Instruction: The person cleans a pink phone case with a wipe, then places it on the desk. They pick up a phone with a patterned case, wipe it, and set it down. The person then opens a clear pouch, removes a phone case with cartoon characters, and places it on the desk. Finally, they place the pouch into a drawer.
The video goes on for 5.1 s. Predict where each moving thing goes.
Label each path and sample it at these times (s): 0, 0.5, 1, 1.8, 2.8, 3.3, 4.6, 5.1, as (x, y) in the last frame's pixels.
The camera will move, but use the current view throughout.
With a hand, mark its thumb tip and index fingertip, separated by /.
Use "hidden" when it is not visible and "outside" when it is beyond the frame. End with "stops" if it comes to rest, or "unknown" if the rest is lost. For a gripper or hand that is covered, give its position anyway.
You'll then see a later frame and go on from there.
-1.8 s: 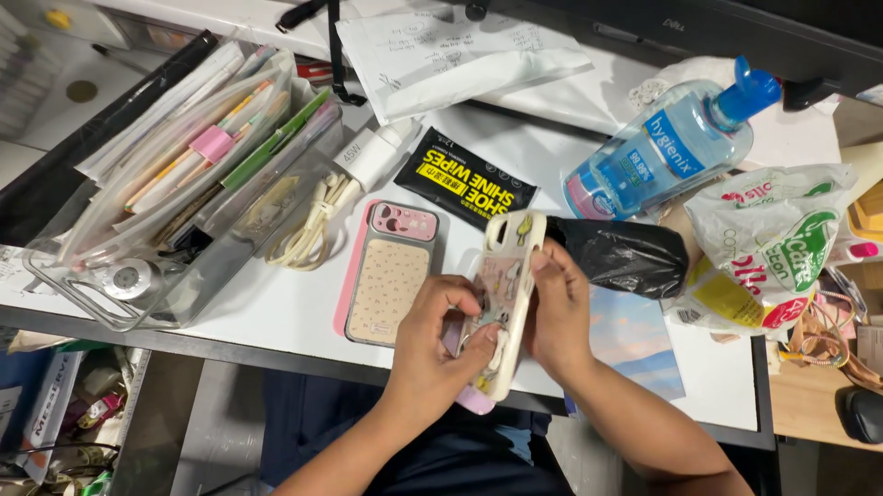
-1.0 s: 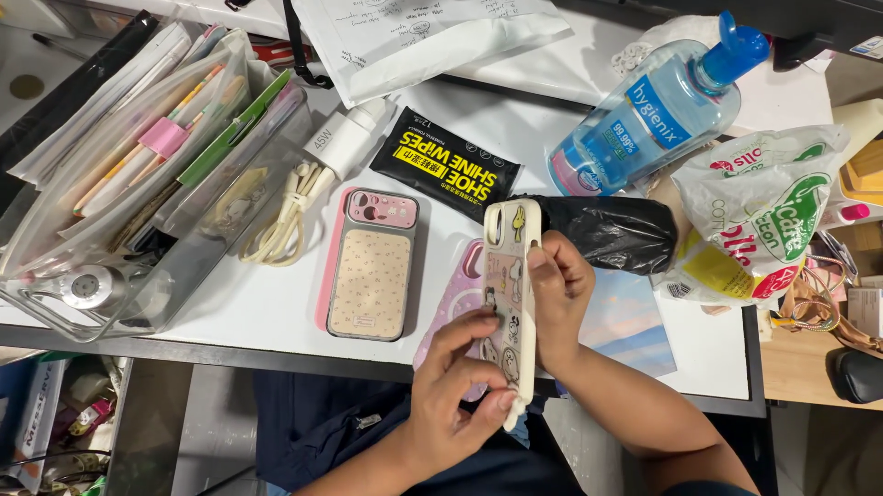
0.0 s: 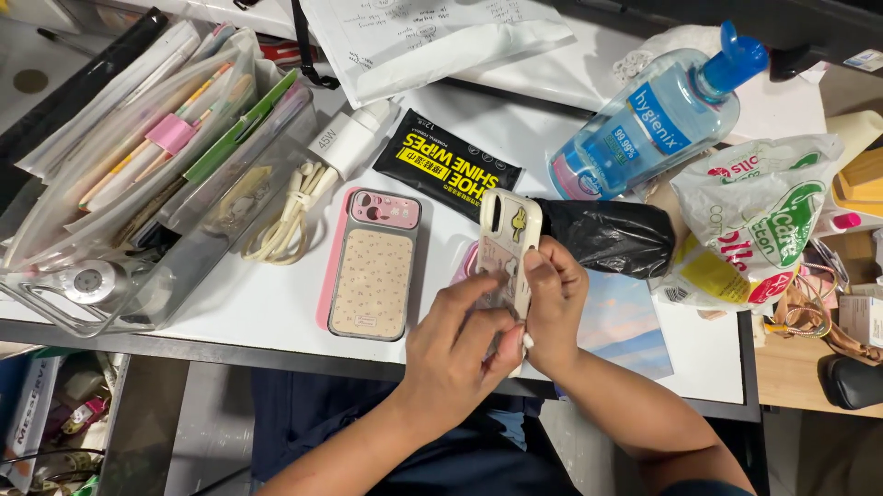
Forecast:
cream cartoon phone case: (509, 269) (499, 288) (484, 276) (509, 260) (521, 261) (503, 267) (505, 270) (504, 278)
small crumpled white wipe: (527, 339) hidden hidden (490, 332) (492, 358) (515, 347) (514, 356) (515, 298)
left hand: (514, 331)/(500, 323) (520, 348)/(507, 335) (510, 315)/(463, 267) (481, 329)/(440, 258) (486, 367)/(478, 353) (505, 351)/(490, 344) (518, 361)/(505, 328) (513, 308)/(509, 303)
right hand: (534, 254)/(524, 277) (541, 246)/(509, 244) (536, 291)/(470, 223) (561, 271)/(526, 188) (540, 225)/(499, 191) (529, 239)/(502, 206) (528, 235)/(499, 207) (493, 261)/(477, 218)

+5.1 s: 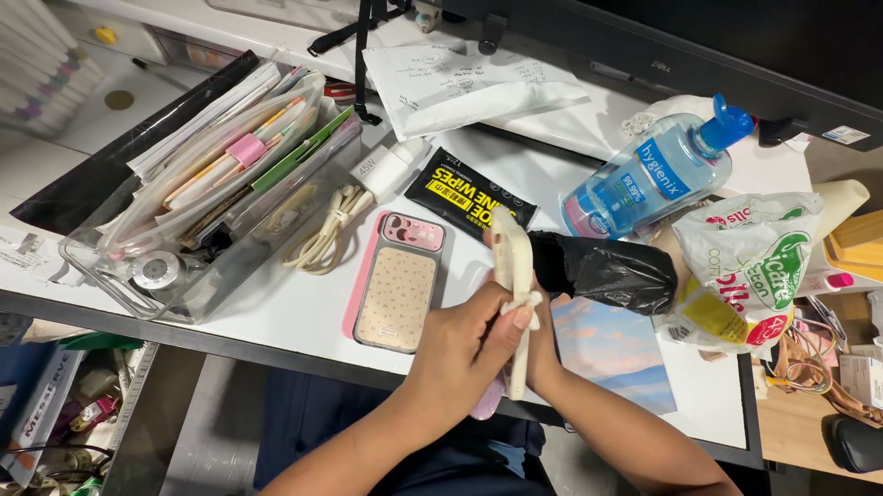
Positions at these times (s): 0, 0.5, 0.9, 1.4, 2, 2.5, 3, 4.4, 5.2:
cream cartoon phone case: (515, 296) (524, 286) (522, 291) (513, 294) (536, 283) (524, 288) (507, 302) (546, 267) (407, 270)
small crumpled white wipe: (526, 307) (542, 365) (537, 358) (530, 350) (523, 340) (497, 297) (495, 233) (546, 388) hidden
left hand: (524, 314)/(520, 313) (539, 368)/(527, 342) (535, 343)/(527, 331) (530, 349)/(536, 341) (508, 331)/(510, 327) (484, 291)/(478, 290) (498, 227)/(478, 230) (509, 394)/(514, 378) (381, 321)/(374, 314)
right hand: (506, 279)/(493, 241) (513, 267)/(479, 260) (604, 261)/(522, 209) (585, 252)/(518, 212) (609, 264)/(543, 200) (585, 273)/(541, 212) (572, 275)/(503, 223) (574, 252)/(567, 196) (492, 272)/(499, 217)

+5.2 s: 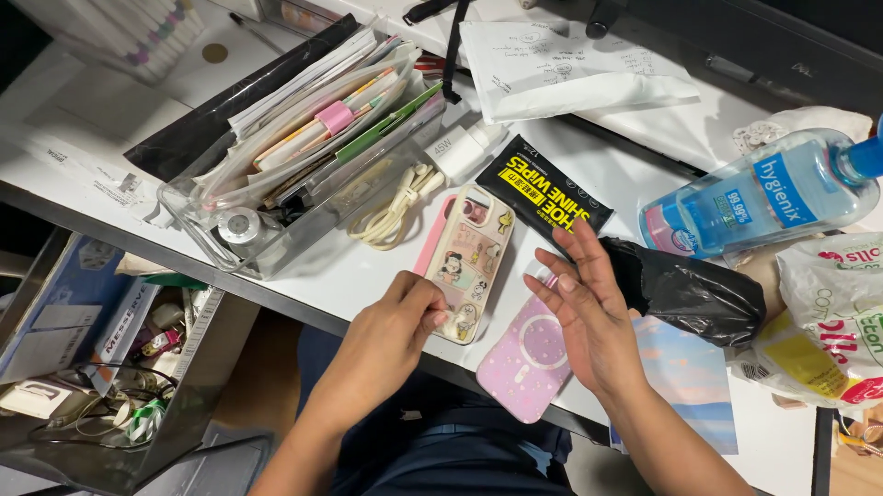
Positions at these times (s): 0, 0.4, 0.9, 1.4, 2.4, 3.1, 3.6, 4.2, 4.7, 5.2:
cream cartoon phone case: (469, 262) (461, 264) (469, 282) (469, 282) (469, 282) (469, 282) (469, 282) (476, 271) (495, 241) (507, 273)
stacked pink and dotted phone cases: (436, 241) (436, 241) (436, 241) (436, 241) (436, 241) (436, 241) (436, 241) (444, 227) (476, 221) (493, 260)
left hand: (446, 312)/(439, 304) (475, 358)/(481, 340) (374, 286)/(374, 272) (318, 230)/(308, 211) (316, 203)/(321, 173) (316, 192)/(320, 157) (356, 205)/(359, 183) (475, 313)/(432, 235) (452, 303)/(456, 210) (449, 318)/(463, 252)
right hand: (565, 279)/(578, 222) (567, 281)/(572, 229) (571, 282)/(571, 231) (530, 293)/(526, 238) (401, 189)/(389, 153) (401, 190)/(391, 156) (417, 195)/(405, 144) (494, 262)/(500, 233) (511, 273)/(512, 258) (509, 289)/(484, 238)

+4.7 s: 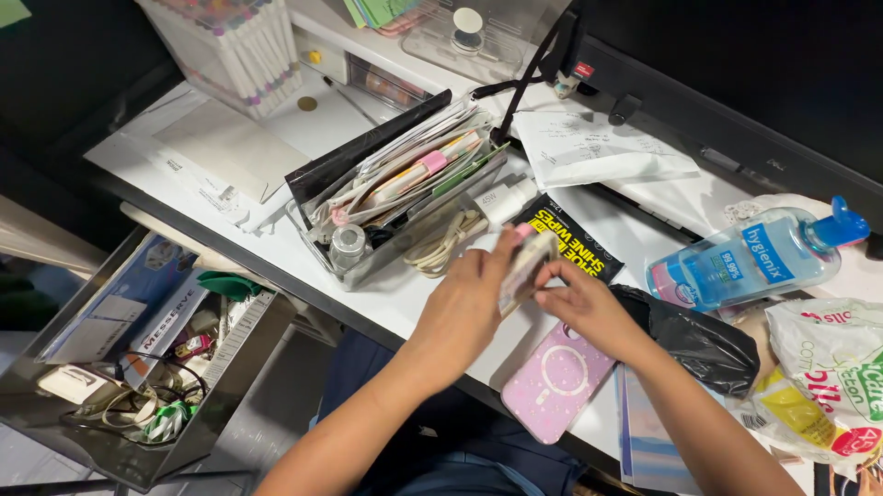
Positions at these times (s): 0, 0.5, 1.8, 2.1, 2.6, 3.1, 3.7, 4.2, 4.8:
cream cartoon phone case: (524, 271) (532, 302) (359, 123) (405, 139) (443, 176) (445, 160) (451, 148) (448, 163) (442, 158)
stacked pink and dotted phone cases: (513, 248) (525, 284) (309, 117) (357, 120) (435, 152) (438, 141) (439, 128) (445, 135) (444, 137)
left hand: (489, 313)/(505, 231) (482, 329)/(502, 271) (372, 151)/(317, 100) (398, 177)/(350, 120) (399, 208)/(409, 145) (400, 192)/(410, 123) (400, 187)/(419, 127) (408, 185)/(429, 134) (405, 168)/(431, 138)
right hand: (537, 300)/(538, 288) (534, 313)/(517, 265) (446, 173)/(463, 184) (451, 167)/(462, 179) (484, 174)/(484, 150) (460, 154)/(468, 124) (479, 149)/(477, 136) (455, 126)/(464, 118) (456, 128)/(460, 125)

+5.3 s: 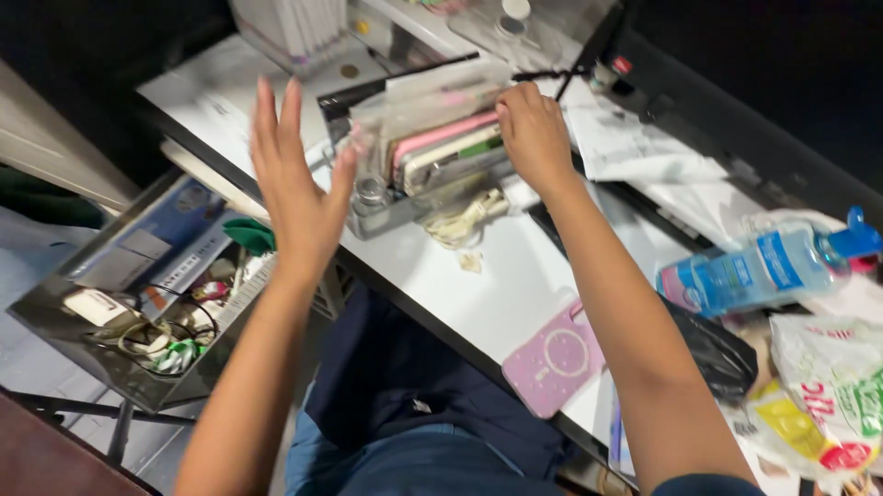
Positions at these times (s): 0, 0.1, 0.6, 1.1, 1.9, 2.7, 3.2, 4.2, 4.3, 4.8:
cream cartoon phone case: (450, 156) (450, 156) (450, 156) (450, 156) (450, 156) (7, 166) (11, 248) (152, 265) (162, 265) (83, 236)
stacked pink and dotted phone cases: (444, 135) (444, 135) (444, 135) (444, 135) (444, 135) outside outside (137, 261) (148, 260) (73, 225)
clear organizer bin with pouches: (425, 149) (408, 151) (371, 144) (349, 142) (348, 132) outside outside (107, 272) (117, 269) (70, 239)
left hand: (353, 153)/(298, 88) (353, 171)/(275, 125) (350, 169)/(322, 132) (352, 157)/(314, 118) (363, 171)/(299, 131) (8, 316)/outside outside (53, 339)/outside (57, 327)/outside (13, 285)/outside
right hand: (497, 107)/(501, 105) (481, 100)/(486, 74) (457, 121)/(472, 61) (464, 174)/(477, 155) (459, 161)/(468, 148) (145, 154)/(146, 129) (231, 236)/(215, 221) (228, 192)/(211, 188) (248, 192)/(231, 191) (187, 278)/(218, 240)

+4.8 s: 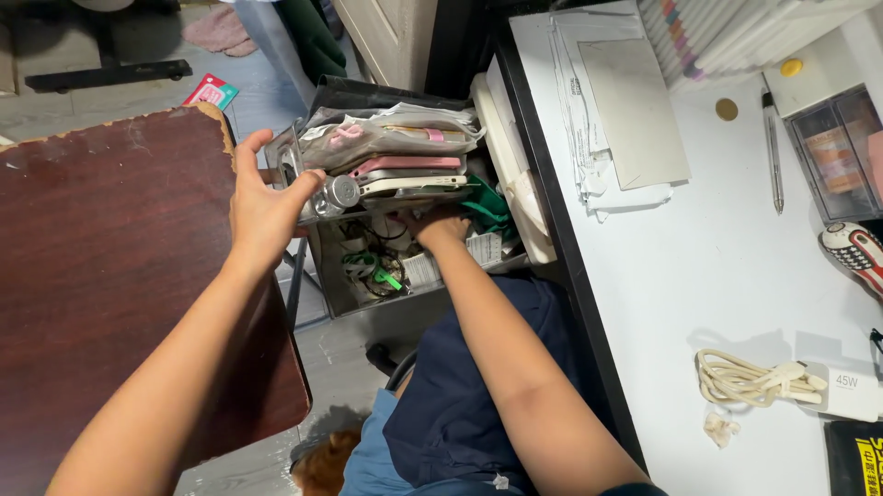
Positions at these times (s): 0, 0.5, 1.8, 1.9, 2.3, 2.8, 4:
cream cartoon phone case: (411, 185) (395, 156) (427, 187) (423, 190) (423, 190) (447, 178) (447, 175)
stacked pink and dotted phone cases: (407, 165) (392, 136) (418, 171) (414, 174) (413, 174) (438, 164) (442, 158)
clear organizer bin with pouches: (379, 158) (365, 135) (396, 170) (393, 174) (391, 176) (420, 166) (425, 163)
white printed paper packet: (439, 263) (439, 263) (443, 252) (456, 255) (459, 256) (446, 255) (455, 217)
tangled black cable: (375, 248) (369, 238) (370, 275) (370, 275) (370, 275) (370, 275) (359, 263)
left hand: (320, 176)/(266, 132) (288, 126)/(239, 91) (345, 194)/(302, 176) (342, 194)/(299, 177) (343, 196)/(301, 181) (378, 196)/(336, 178) (380, 183)/(367, 187)
right hand: (395, 210)/(434, 189) (393, 210)/(414, 217) (456, 222)/(458, 218) (464, 221)/(463, 222) (474, 220)/(477, 225) (448, 243)/(465, 230) (388, 253)/(390, 237)

